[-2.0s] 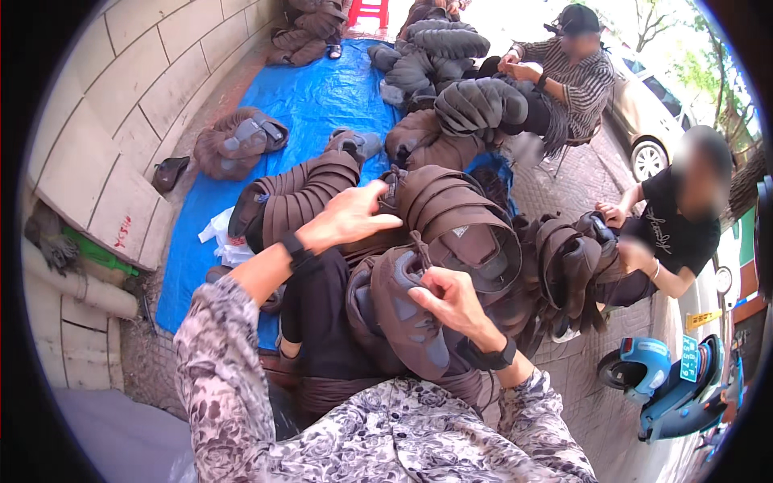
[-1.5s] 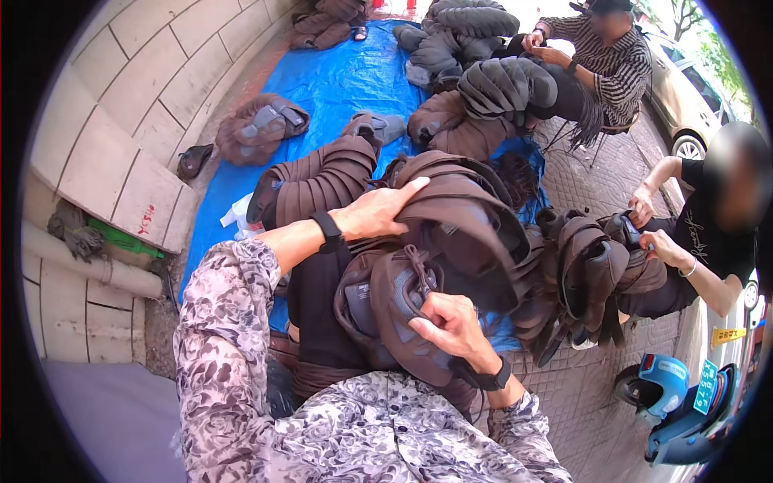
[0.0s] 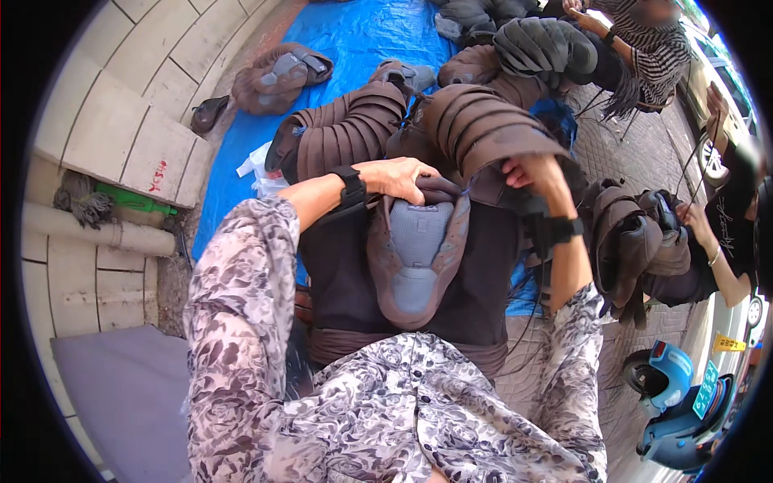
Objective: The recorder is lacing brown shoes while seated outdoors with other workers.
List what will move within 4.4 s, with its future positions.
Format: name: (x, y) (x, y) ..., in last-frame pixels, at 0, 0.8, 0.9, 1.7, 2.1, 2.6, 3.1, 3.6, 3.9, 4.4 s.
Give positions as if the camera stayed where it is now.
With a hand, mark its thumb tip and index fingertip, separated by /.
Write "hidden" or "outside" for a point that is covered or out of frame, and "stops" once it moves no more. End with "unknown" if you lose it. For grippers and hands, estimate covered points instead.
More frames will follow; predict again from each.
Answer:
brown and grey shoe upper: (418, 251) (406, 263) (405, 264) (407, 255) (407, 255) (407, 255) (407, 255) (408, 253) (414, 248) (408, 255)
brown shoelace: hidden hidden hidden hidden (452, 318) (453, 330) (451, 302) (451, 253) (448, 172) (460, 196)
laced brown shoe upper: (517, 187) (493, 206) stops
nested stack of brown shoe uppers: (486, 133) (471, 140) stops
left hand: (415, 205)/(441, 190) (404, 177)/(408, 174) (404, 174)/(407, 170) (407, 417)/(412, 391) (438, 323)/(447, 316) (384, 335)/(389, 339) (392, 323)/(395, 329) (385, 228)/(373, 215) (398, 205)/(386, 198) (386, 208)/(378, 192)
right hand: (505, 151)/(500, 165) (401, 231)/(400, 217) (399, 229)/(396, 214) (456, 344)/(460, 341) (468, 319)/(470, 316) (538, 293)/(540, 270) (504, 293)/(507, 290) (448, 246)/(450, 255) (448, 181)/(450, 191) (470, 213)/(467, 210)

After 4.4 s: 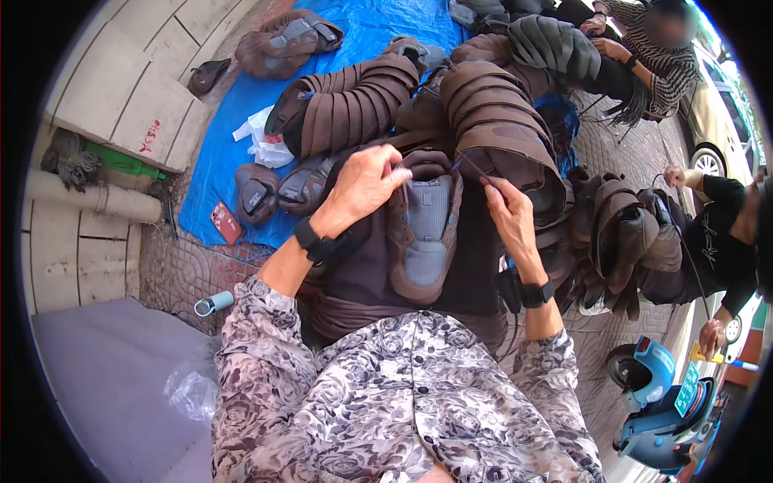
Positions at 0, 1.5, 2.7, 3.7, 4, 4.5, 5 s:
brown shoelace: (478, 171) (441, 238) (437, 242) (436, 241) (436, 241) (435, 241) (426, 240)
left hand: (407, 174)/(399, 157) (420, 251)/(429, 236) (419, 255)/(430, 239) (420, 259)/(431, 238) (420, 262)/(429, 239) (421, 259)/(429, 237) (415, 249)/(420, 234)
right hand: (488, 189)/(484, 185) (450, 243)/(450, 237) (448, 246)/(450, 241) (443, 247)/(446, 242) (443, 246)/(446, 242) (442, 241)/(445, 239) (432, 240)/(432, 239)

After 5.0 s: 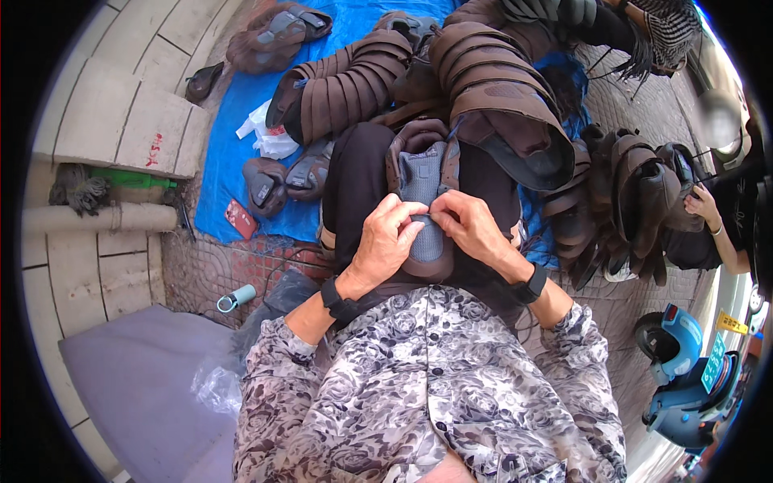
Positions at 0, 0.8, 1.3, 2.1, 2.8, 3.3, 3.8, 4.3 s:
brown shoelace: (429, 214) (430, 213) (431, 211) (427, 213) (426, 211) (432, 213) (388, 209) (432, 210)
left hand: (418, 224)/(422, 208) (422, 224)/(421, 209) (424, 227)/(423, 210) (417, 211)/(409, 205) (421, 215)/(421, 207) (425, 219)/(426, 209) (201, 223)/(198, 226) (381, 212)/(374, 215)
right hand: (435, 213)/(436, 212) (446, 215)/(446, 210) (442, 215)/(444, 209) (439, 217)/(440, 211) (436, 210)/(437, 202) (441, 214)/(440, 208) (446, 212)/(451, 210) (540, 220)/(545, 227)

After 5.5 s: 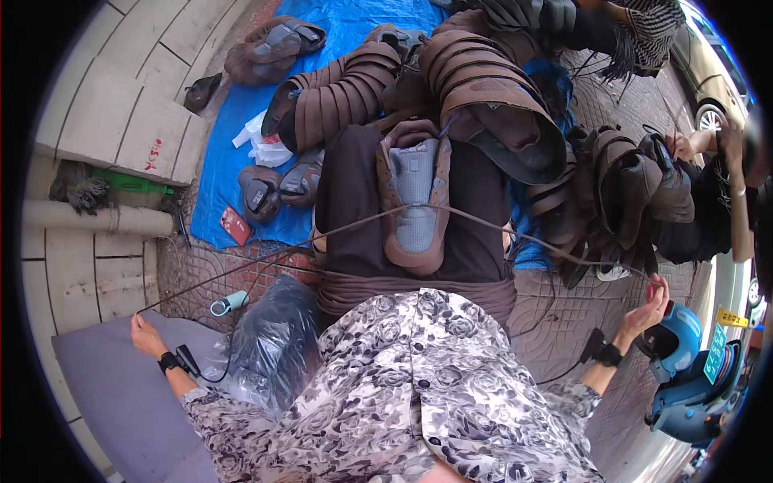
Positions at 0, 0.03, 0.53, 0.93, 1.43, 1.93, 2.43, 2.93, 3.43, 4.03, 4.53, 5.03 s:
brown and grey shoe upper: (414, 197) (414, 197) (414, 197) (415, 209) (413, 213) (412, 202) (412, 206) (414, 203) stops
brown shoelace: (415, 205) (417, 206) (417, 201) (434, 209) (435, 209) (423, 202) (434, 205) (418, 201) (403, 196) (407, 206) stops
left hand: (138, 312)/(138, 310) (139, 311)/(140, 309) (344, 144)/(352, 141) (433, 184)/(430, 184) (439, 188)/(436, 197) (418, 163)/(423, 162) (425, 201)/(428, 198) (401, 119)/(400, 116) (387, 201)/(390, 200) (403, 216)/(399, 218) (399, 221)/(393, 182) (400, 224)/(395, 197)
right hand: (664, 285)/(660, 276) (660, 284)/(655, 272) (451, 208)/(448, 206) (445, 209)/(444, 210) (441, 210)/(440, 216) (444, 205)/(441, 176) (437, 207)/(445, 188) (444, 208)/(453, 188) (414, 183)/(407, 185) (419, 200)/(411, 201) (416, 204)/(415, 200) (416, 209)/(410, 202)

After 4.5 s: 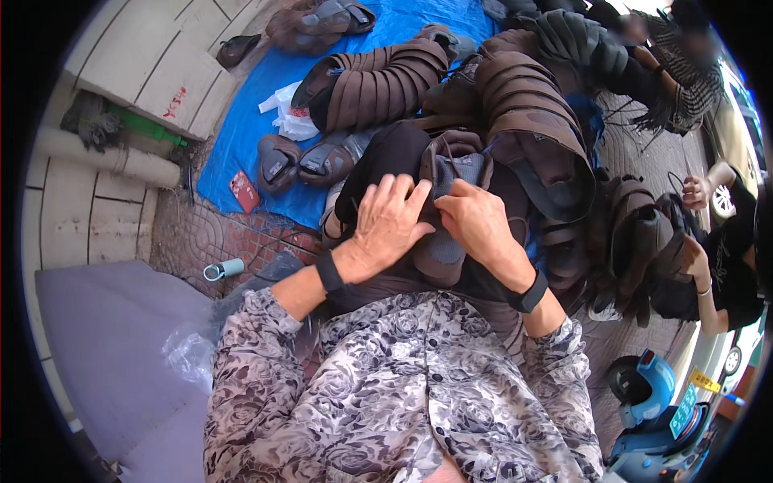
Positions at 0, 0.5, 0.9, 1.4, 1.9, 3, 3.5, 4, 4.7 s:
brown and grey shoe upper: (447, 213) (447, 211) (449, 214) (452, 214) (450, 209) (450, 209) (450, 209) (459, 199) (450, 205)
brown shoelace: (435, 211) (434, 213) (431, 210) (465, 196) (443, 166) (438, 150) (447, 145) (536, 175) (555, 155)
left hand: (425, 226)/(429, 187) (424, 228)/(427, 201) (428, 226)/(423, 203) (452, 160)/(448, 159) (441, 129)/(447, 129) (443, 86)/(443, 78) (437, 109)/(430, 82) (435, 304)/(459, 281) (458, 227)/(464, 222)
right hand: (446, 213)/(445, 208) (443, 216)/(438, 208) (436, 215)/(430, 207) (474, 141)/(486, 124) (497, 138)/(497, 138) (455, 102)/(440, 109) (457, 133)/(444, 146) (703, 56)/(693, 54) unknown

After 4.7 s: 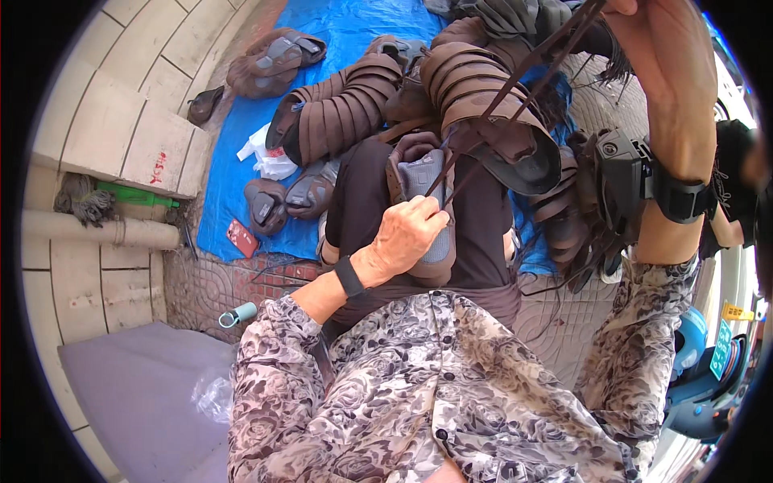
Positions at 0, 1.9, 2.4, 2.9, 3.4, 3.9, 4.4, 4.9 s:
brown shoelace: (489, 127) (481, 148) (474, 148) (451, 149) (450, 149) (420, 123) (458, 145) (494, 115)
left hand: (437, 224)/(441, 218) (390, 222)/(388, 208) (388, 228)/(388, 210) (396, 230)/(398, 219) (401, 242)/(395, 234) (440, 299)/(448, 272) (436, 295)/(442, 275) (438, 213)/(437, 211)

